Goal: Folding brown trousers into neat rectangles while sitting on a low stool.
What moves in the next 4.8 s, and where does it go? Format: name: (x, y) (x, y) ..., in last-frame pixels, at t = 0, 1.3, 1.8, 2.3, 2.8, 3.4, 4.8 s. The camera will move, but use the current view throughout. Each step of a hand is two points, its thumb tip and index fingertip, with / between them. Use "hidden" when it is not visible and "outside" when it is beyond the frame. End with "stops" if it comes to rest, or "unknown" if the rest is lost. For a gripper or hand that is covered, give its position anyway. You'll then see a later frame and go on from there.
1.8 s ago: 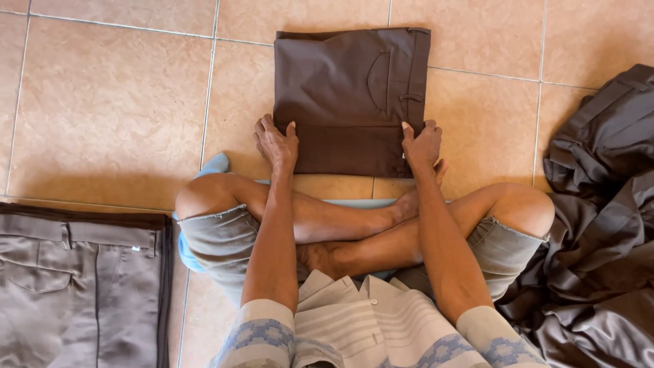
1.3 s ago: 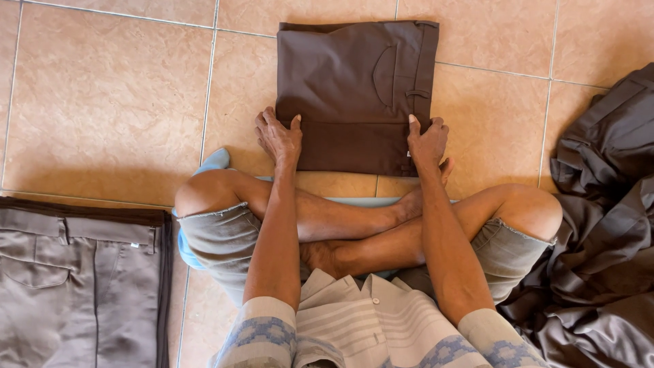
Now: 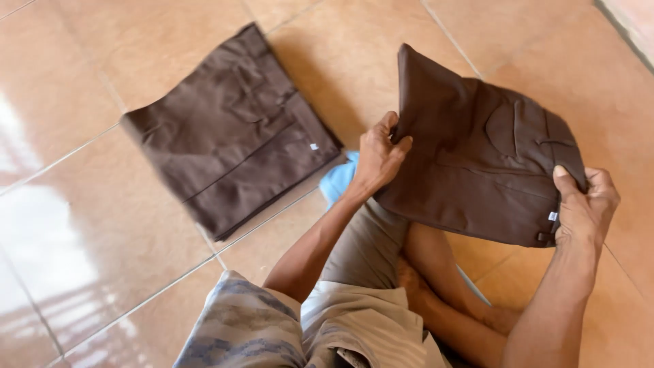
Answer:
brown trousers: (480, 153) (217, 123) (223, 116) (262, 128) stops
left hand: (406, 142)/(392, 140) (207, 175)/(184, 162) (214, 175)/(187, 162) (258, 151)/(220, 128) (591, 255)/(610, 199) outside outside
right hand: (559, 169)/(572, 170) (276, 119)/(282, 93) (279, 119)/(283, 92) (356, 108)/(387, 71) (642, 335)/outside outside outside

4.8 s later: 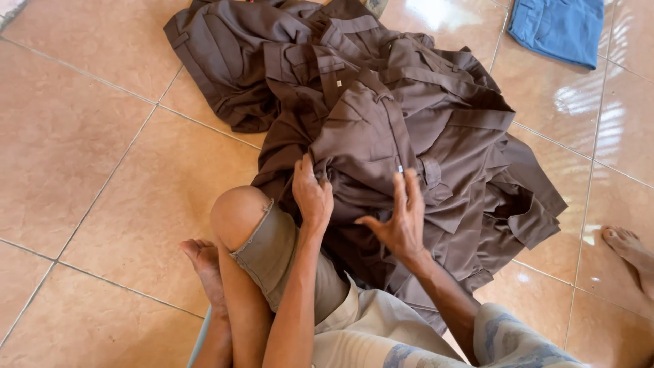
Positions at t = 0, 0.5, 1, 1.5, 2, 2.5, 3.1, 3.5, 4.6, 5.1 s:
brown trousers: (363, 148) (322, 135) (107, 195) (81, 323) (108, 320) outside outside outside outside outside
left hand: (322, 178)/(309, 155) (287, 172)/(281, 152) (76, 259)/(39, 255) outside (150, 351)/outside outside outside (88, 356)/outside outside outside
right hand: (358, 218)/(397, 173) (354, 167)/(356, 145) (155, 153)/(169, 133) (71, 356)/(11, 302) (195, 261)/(179, 255) outside (113, 360)/(95, 319) outside/(189, 341) outside (133, 350)/(118, 338)

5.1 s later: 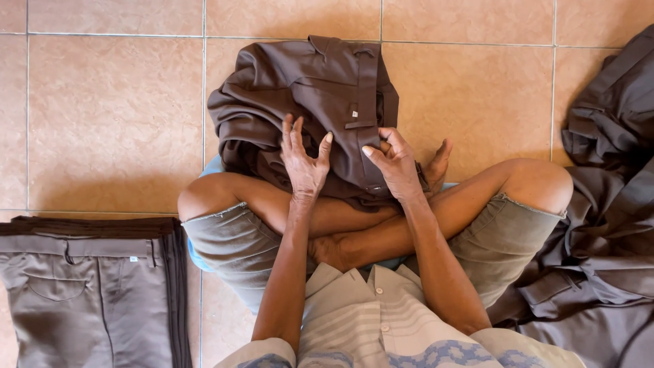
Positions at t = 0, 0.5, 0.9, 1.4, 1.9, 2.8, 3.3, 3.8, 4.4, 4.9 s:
brown trousers: (305, 118) (304, 118) (301, 123) (298, 123) (314, 119) (320, 116) (293, 107) (267, 109) (298, 90) (334, 85)
left hand: (331, 136)/(301, 117) (360, 155)/(356, 130) (218, 129)/(224, 127) (221, 131)/(229, 131) (358, 110)/(358, 105) (363, 100)/(367, 94) (219, 92)/(219, 98) (179, 113)/(174, 112) (170, 127)/(179, 136) (177, 123)/(177, 132)
right hand: (366, 149)/(368, 131) (361, 155)/(356, 140) (387, 141)/(391, 128) (380, 147)/(388, 141) (389, 90)/(373, 77) (394, 120)/(388, 81) (349, 158)/(364, 124) (386, 141)/(384, 125) (412, 121)/(411, 95) (422, 117)/(446, 106)

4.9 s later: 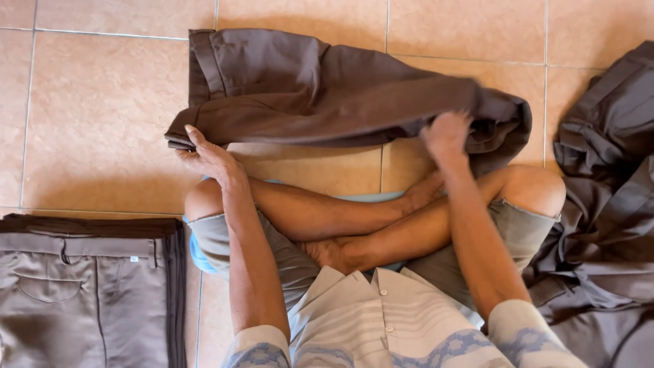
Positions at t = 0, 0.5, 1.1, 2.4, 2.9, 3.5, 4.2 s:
brown trousers: (342, 94) (358, 99) (361, 102) (355, 108) (353, 107) (350, 108) (340, 109)
left hand: (188, 125)/(185, 134) (184, 127)/(177, 138) (192, 128)/(186, 136) (187, 133)/(183, 139) (185, 129)/(184, 138) (184, 133)/(179, 140) (185, 138)/(182, 145)
right hand: (423, 128)/(447, 118) (403, 146)/(401, 117) (438, 116)/(443, 121) (406, 165)/(404, 170) (396, 118)/(398, 115) (393, 122)/(397, 120) (419, 147)/(413, 146)

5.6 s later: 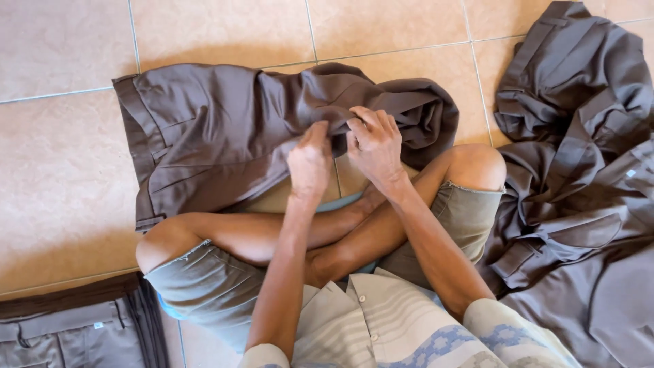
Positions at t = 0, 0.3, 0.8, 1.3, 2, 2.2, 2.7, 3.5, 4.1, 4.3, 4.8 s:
brown trousers: (281, 123) (247, 112) (230, 122) (242, 104) (242, 114) (244, 114) (243, 112) (241, 120) (239, 119) (235, 121) (205, 126)
left hand: (325, 134)/(330, 124) (185, 133)/(188, 102) (145, 120)/(149, 108) (168, 187)/(172, 175) (243, 167)/(228, 140) (245, 169)/(229, 139) (232, 141)/(206, 132) (285, 170)/(280, 158) (285, 171)/(285, 157) (290, 170)/(288, 159) (292, 169)/(289, 158)
right hand: (357, 128)/(351, 127) (385, 104)/(381, 97) (388, 80)/(379, 74) (393, 104)/(382, 95) (391, 110)/(397, 113) (395, 112)/(406, 115) (396, 119)/(400, 117) (408, 112)/(408, 115) (402, 108)/(406, 108) (386, 90)/(387, 82) (329, 114)/(342, 114)

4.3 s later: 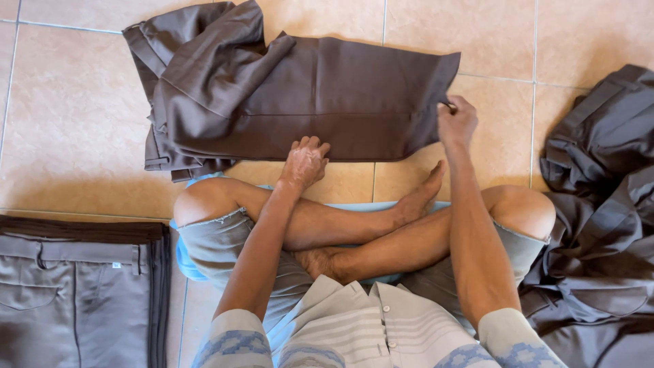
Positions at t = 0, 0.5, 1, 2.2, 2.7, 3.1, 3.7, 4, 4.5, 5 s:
brown trousers: (286, 99) (255, 98) (295, 93) (277, 87) (334, 101) (334, 99) (337, 99) (337, 101) (333, 104) (330, 105)
left hand: (326, 161)/(327, 150) (330, 161)/(330, 149) (334, 166)/(336, 150) (336, 168)/(342, 149) (337, 145)/(329, 133) (274, 109)/(270, 101) (219, 111)/(210, 110) (223, 101)/(180, 84) (360, 131)/(343, 130) (367, 138)/(352, 134)
right hand: (443, 105)/(446, 98) (377, 115)/(389, 119) (463, 121)/(491, 120) (412, 112)/(430, 118) (464, 126)/(493, 111) (362, 149)/(381, 118) (361, 149)/(381, 118) (361, 151)/(381, 120) (372, 137)/(386, 113) (390, 140)/(398, 122)

